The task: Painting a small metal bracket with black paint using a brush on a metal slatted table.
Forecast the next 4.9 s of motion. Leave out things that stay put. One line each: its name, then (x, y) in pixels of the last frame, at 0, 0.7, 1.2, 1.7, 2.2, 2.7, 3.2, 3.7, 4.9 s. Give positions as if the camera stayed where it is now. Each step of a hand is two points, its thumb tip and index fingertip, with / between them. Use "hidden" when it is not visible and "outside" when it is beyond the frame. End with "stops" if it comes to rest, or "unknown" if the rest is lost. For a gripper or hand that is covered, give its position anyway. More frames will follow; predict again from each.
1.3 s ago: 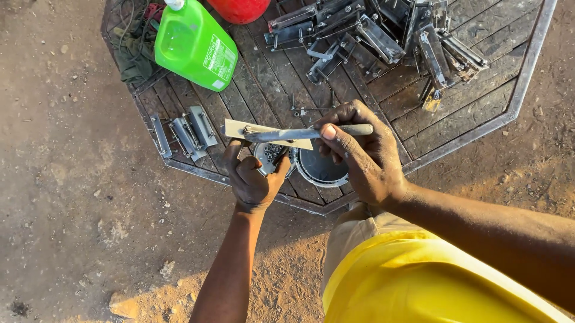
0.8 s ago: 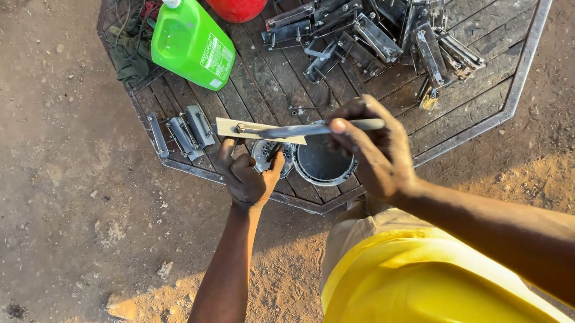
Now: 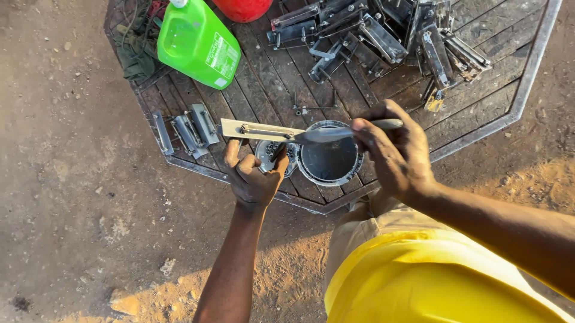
small metal bracket: (262, 132) (260, 135) (261, 135) (277, 148) (288, 137) (291, 132) (287, 133) (286, 124) (268, 135)
grey paintbrush: (346, 131) (336, 133) (364, 126) (328, 134) (338, 146) (320, 157) (324, 118) (308, 130) (303, 127)
left hand: (282, 147)/(257, 164) (282, 147)/(251, 165) (282, 145)/(253, 152) (280, 143)/(252, 145) (295, 132)/(260, 149) (296, 133)/(263, 147) (290, 137)/(256, 144) (286, 126)/(258, 137) (281, 138)/(246, 118)
right hand: (352, 122)/(352, 127) (340, 131)/(342, 129) (361, 120)/(363, 124) (339, 129)/(335, 133) (339, 136)/(337, 142) (317, 152)/(315, 156) (328, 113)/(329, 119) (306, 125)/(309, 128) (314, 128)/(313, 121)

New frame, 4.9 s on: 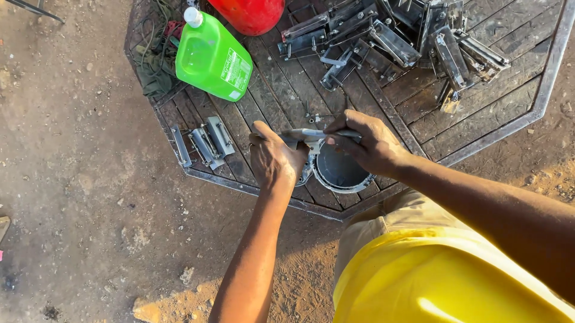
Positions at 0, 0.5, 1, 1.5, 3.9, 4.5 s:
small metal bracket: (286, 144) (281, 136) (292, 144) (293, 146) (318, 139) (317, 143)
grey paintbrush: (322, 135) (327, 134) (353, 131) (363, 119) (354, 136) (354, 136)
left hand: (299, 146)/(264, 128) (301, 145)/(270, 124) (292, 148)/(249, 136) (293, 148)/(255, 152) (316, 142)/(284, 162) (316, 147)/(289, 165)
right hand: (333, 136)/(331, 129) (338, 138)/(338, 130) (362, 137)/(361, 131) (379, 114)/(378, 117) (574, 54)/(539, 61) (520, 222)/(504, 190)

